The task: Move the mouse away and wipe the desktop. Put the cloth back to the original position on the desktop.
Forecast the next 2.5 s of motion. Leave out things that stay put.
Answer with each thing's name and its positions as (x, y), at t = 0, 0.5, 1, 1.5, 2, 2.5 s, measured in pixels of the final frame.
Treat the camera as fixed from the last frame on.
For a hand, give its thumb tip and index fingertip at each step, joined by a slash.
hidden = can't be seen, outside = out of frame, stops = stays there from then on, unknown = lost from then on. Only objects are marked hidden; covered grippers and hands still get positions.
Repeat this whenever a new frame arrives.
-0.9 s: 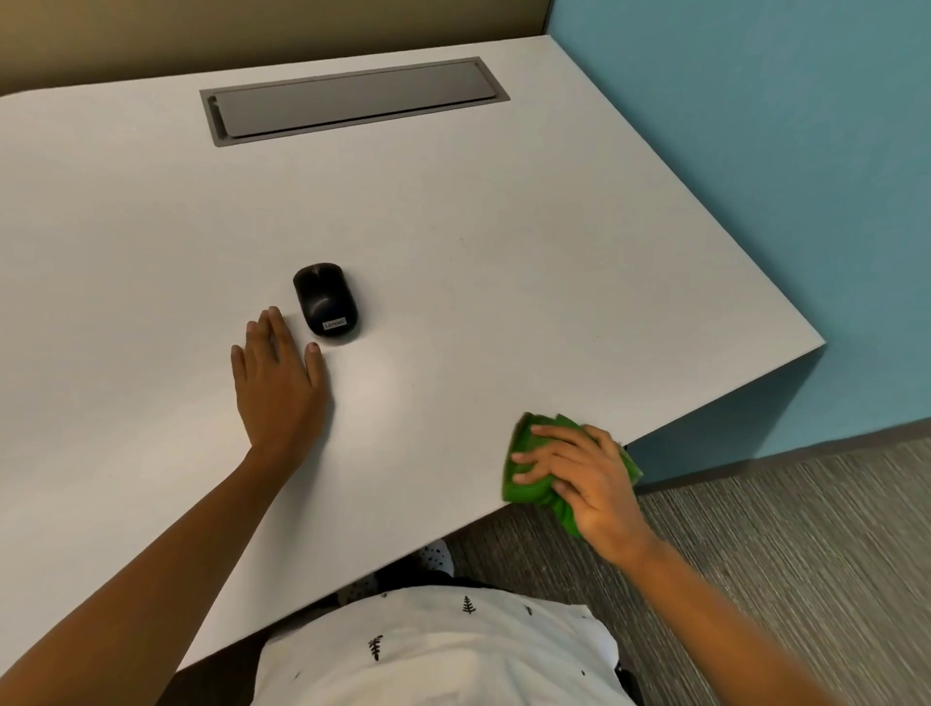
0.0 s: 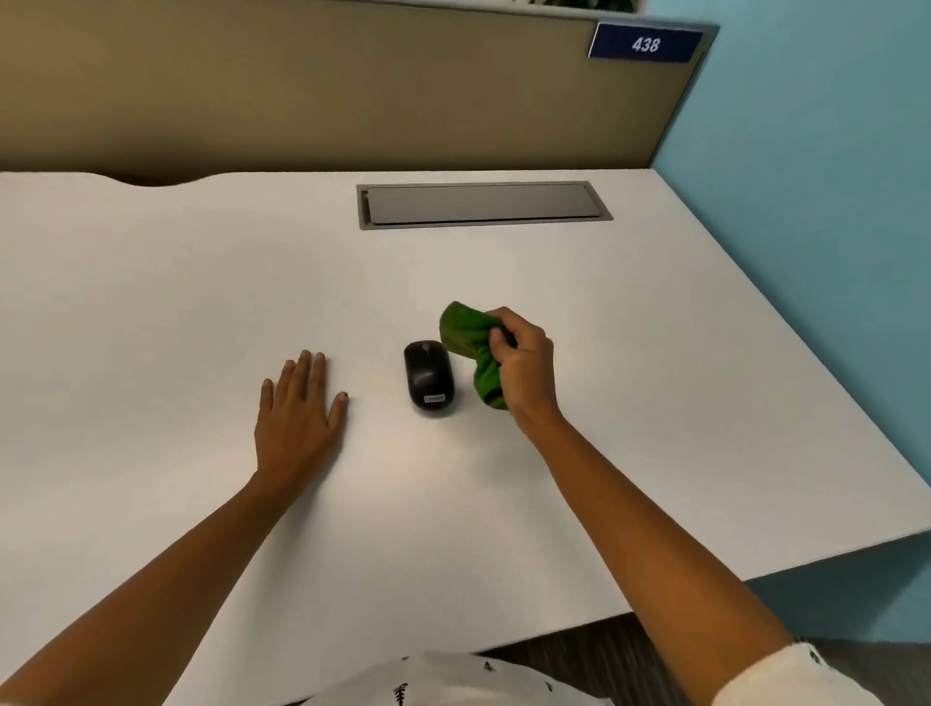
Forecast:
green cleaning cloth: (479, 349) (337, 209) (322, 186) (315, 206) stops
left hand: (338, 392)/(313, 354) (337, 363)/(309, 325) (348, 335)/(320, 301) (348, 334)/(320, 303) (349, 336)/(321, 304) (341, 320)/(320, 293)
right hand: (491, 329)/(469, 328) (348, 182)/(338, 188) (304, 171)/(308, 168) (300, 187)/(320, 174) (278, 194)/(289, 180) (306, 176)/(316, 164)

